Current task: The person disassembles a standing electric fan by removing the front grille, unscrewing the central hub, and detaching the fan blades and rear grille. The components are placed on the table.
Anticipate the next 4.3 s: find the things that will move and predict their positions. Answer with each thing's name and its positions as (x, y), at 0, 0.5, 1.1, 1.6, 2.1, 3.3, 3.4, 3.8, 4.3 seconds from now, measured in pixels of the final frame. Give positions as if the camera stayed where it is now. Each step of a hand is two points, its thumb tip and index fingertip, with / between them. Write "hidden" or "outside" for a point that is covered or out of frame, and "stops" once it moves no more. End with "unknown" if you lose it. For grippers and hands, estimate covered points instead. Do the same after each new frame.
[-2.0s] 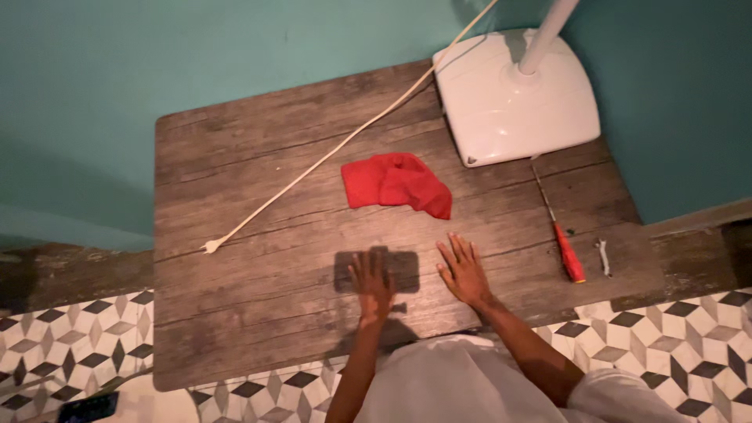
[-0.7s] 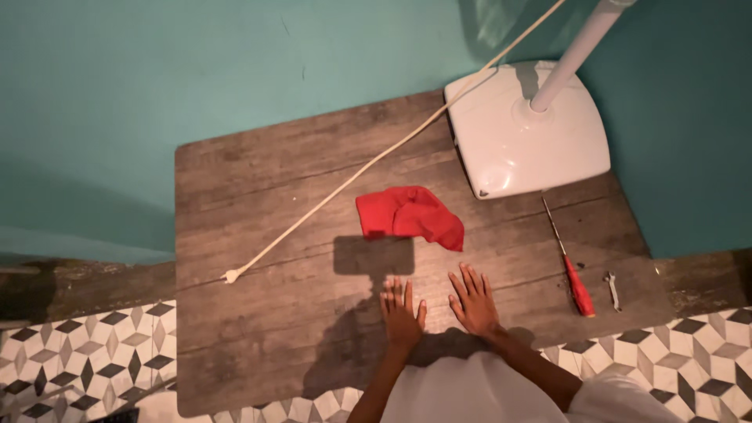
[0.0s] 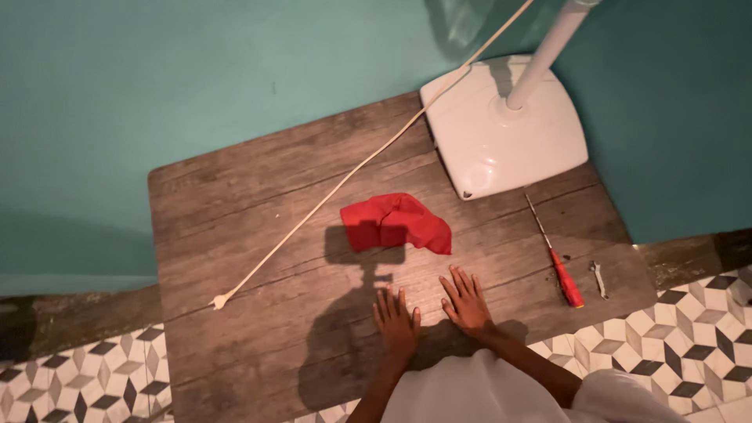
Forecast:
red cloth: (396, 223) (396, 223) (393, 212) (459, 230) (546, 241) outside stops
white standing fan body with pole and grille: (557, 38) (557, 38) (557, 38) (557, 38) (557, 38) (557, 38) (557, 38) outside outside
left hand: (417, 309)/(400, 289) (419, 291)/(397, 276) (421, 222)/(402, 197) (469, 245)/(462, 225) (511, 244)/(504, 238) (533, 164)/(533, 156) (540, 138)/(535, 131) (587, 13)/outside outside
right hand: (444, 300)/(442, 276) (467, 276)/(465, 258) (493, 273)/(489, 253) (504, 251)/(505, 226) (522, 237)/(525, 210) (598, 121)/(606, 101) (620, 80)/(632, 55) unknown

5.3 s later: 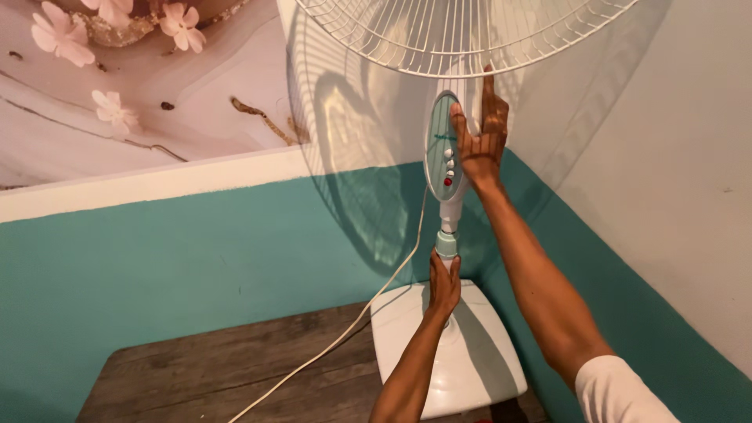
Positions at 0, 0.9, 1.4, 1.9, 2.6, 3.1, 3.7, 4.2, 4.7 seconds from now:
white standing fan body with pole and grille: (449, 143) (456, 108) (392, 170) (329, 244) (250, 315) (275, 361) (306, 422) outside outside
translucent green fan blades: hidden hidden hidden (407, 104) (349, 167) (393, 228) (414, 339) (421, 377) (427, 370)
black hub knob: hidden hidden hidden hidden (360, 116) (433, 205) (447, 334) (448, 393) (444, 381)
left hand: (456, 257)/(437, 243) (463, 237)/(445, 222) (417, 283)/(396, 268) (358, 355)/(340, 338) outside/(234, 415) outside outside outside outside
right hand: (453, 110)/(488, 69) (460, 64)/(502, 24) (392, 131)/(428, 88) (323, 225)/(345, 161) (282, 291)/(315, 237) (324, 342)/(366, 308) (343, 410)/(366, 396) (344, 421)/(367, 410) outside/(363, 413)

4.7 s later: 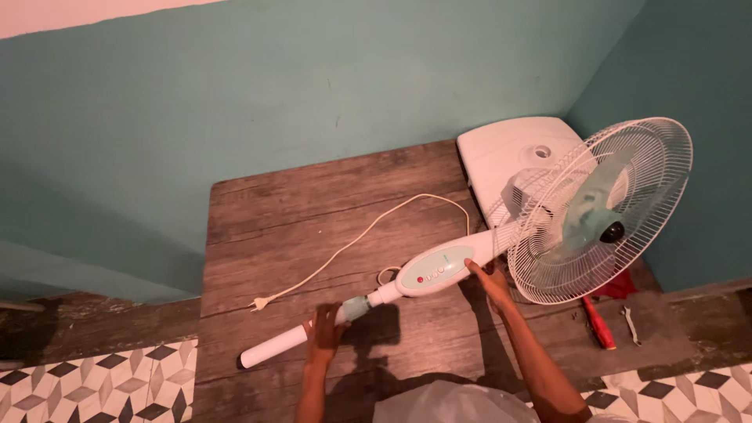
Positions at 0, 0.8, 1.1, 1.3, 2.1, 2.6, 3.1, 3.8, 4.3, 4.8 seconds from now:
white standing fan body with pole and grille: (450, 262) (439, 260) (435, 260) (441, 250) (449, 234) (448, 237) (434, 248) (398, 278) (389, 291) (384, 298)
translucent green fan blades: (593, 221) (578, 214) (574, 215) (574, 215) (579, 195) (580, 197) (547, 221) (532, 235) (533, 255) (533, 274)
black hub knob: (612, 231) (595, 226) (595, 226) (595, 226) (590, 210) (579, 219) (575, 227) (551, 242) (552, 260) (550, 282)
left hand: (351, 323)/(340, 302) (424, 294)/(400, 253) (427, 290)/(404, 249) (482, 276)/(458, 234) (555, 210)/(542, 179) (557, 214)/(541, 184) (483, 243)/(470, 218) (441, 267)/(441, 240) (439, 292)/(439, 264) (431, 310)/(434, 276)
right hand: (468, 262)/(476, 250) (505, 291)/(507, 282) (577, 259)/(592, 254) (576, 238)/(586, 233) (574, 214)/(585, 223) (583, 215)/(580, 229) (585, 226)/(586, 234) (530, 247)/(545, 243) (530, 265)/(553, 267) (526, 284)/(553, 283)

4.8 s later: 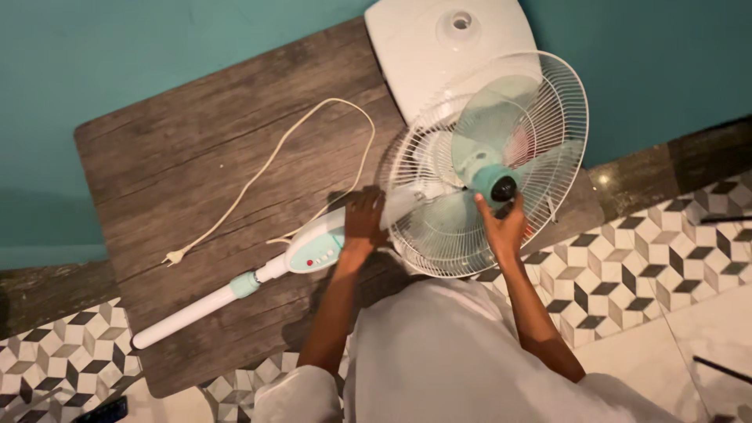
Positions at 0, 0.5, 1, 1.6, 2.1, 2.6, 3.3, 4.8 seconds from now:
white standing fan body with pole and grille: (331, 237) (329, 244) (340, 237) (346, 234) (346, 226) (348, 227) (351, 227) (350, 237)
translucent green fan blades: (486, 175) (482, 185) (475, 180) (477, 181) (476, 178) (474, 180) (474, 180) (485, 190)
black hub knob: (503, 188) (498, 199) (490, 195) (499, 195) (499, 192) (500, 190) (499, 191) (492, 206)
left hand: (387, 230)/(382, 196) (396, 227)/(382, 195) (445, 225)/(435, 207) (461, 212)/(455, 210) (461, 214)/(459, 210) (469, 218)/(465, 214) (474, 216)/(462, 201) (500, 170)/(493, 173)
right hand: (476, 196)/(506, 187) (478, 207)/(508, 197) (485, 210)/(494, 183) (501, 208)/(505, 183) (495, 202)/(506, 182) (494, 202)/(506, 182) (486, 206)/(507, 178) (488, 220)/(490, 202)

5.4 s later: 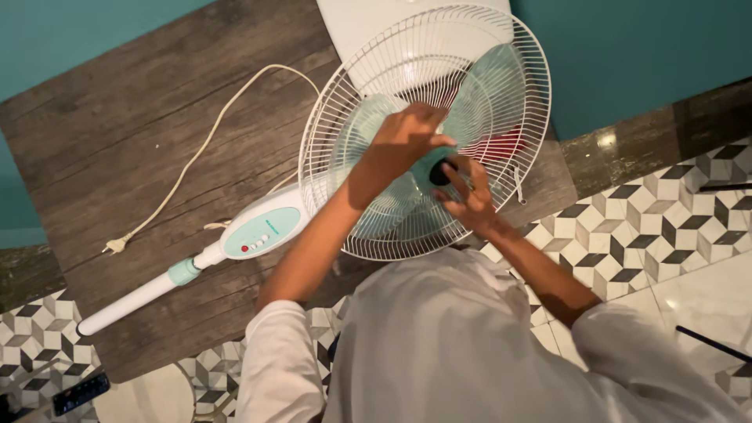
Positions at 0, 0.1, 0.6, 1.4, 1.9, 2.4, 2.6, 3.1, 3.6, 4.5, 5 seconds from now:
translucent green fan blades: (431, 159) (436, 160) (438, 155) (429, 148) (425, 150) (421, 148) (422, 147) (431, 144) (434, 154) (430, 165) (422, 172)
left hand: (454, 137)/(442, 111) (447, 146)/(439, 126) (445, 182)/(452, 161) (442, 183)/(453, 162) (439, 187)/(450, 168) (440, 186)/(453, 170) (438, 181)/(452, 165) (438, 176)/(454, 156) (410, 150)/(413, 137) (424, 155)/(423, 157) (413, 160)/(412, 162)
right hand: (435, 191)/(443, 166) (456, 180)/(475, 158) (472, 149)/(474, 164) (464, 130)/(475, 154) (453, 136)/(469, 149) (463, 149)/(479, 149) (461, 148)/(481, 149) (465, 150)/(480, 163) (439, 168)/(459, 157) (447, 166)/(459, 166) (444, 165)/(456, 170)

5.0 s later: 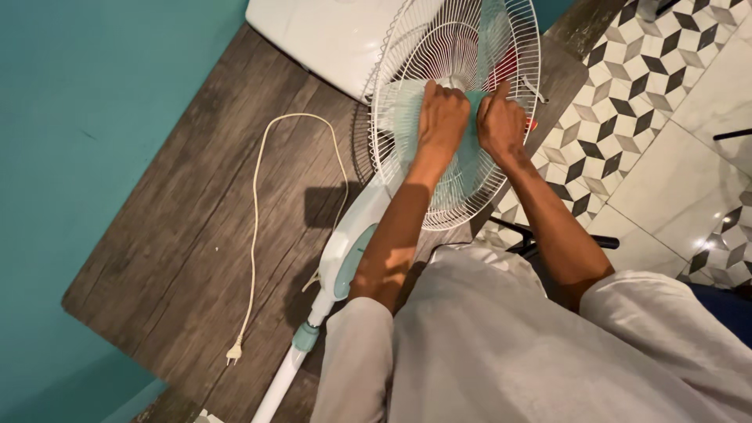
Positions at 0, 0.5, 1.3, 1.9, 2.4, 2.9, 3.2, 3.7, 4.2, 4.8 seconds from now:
white standing fan body with pole and grille: (357, 240) (360, 238) (384, 213) (396, 205) (397, 203) (393, 208) (392, 200) (396, 196) (393, 198) (388, 201)
translucent green fan blades: (470, 112) (463, 104) (498, 85) (508, 81) (498, 71) (495, 74) (497, 70) (502, 65) (500, 62) (493, 68)
black hub knob: (486, 112) (483, 107) (512, 96) (514, 97) (511, 90) (505, 94) (510, 86) (516, 81) stops
left hand: (457, 105)/(455, 109) (456, 136)/(447, 124) (487, 83)/(502, 50) (495, 77)/(506, 49) (480, 98)/(493, 68) (473, 109)/(488, 78) (481, 105)/(490, 76) (487, 105)/(492, 75) (491, 101)/(491, 81) (490, 98)/(487, 96)
right hand: (485, 97)/(499, 95) (488, 85)/(500, 85) (507, 119)/(510, 86) (515, 114)/(520, 86) (502, 104)/(525, 79) (521, 103)/(527, 81) (522, 104)/(527, 76) (532, 87)/(539, 73) (522, 101)/(533, 55) (515, 104)/(529, 63)

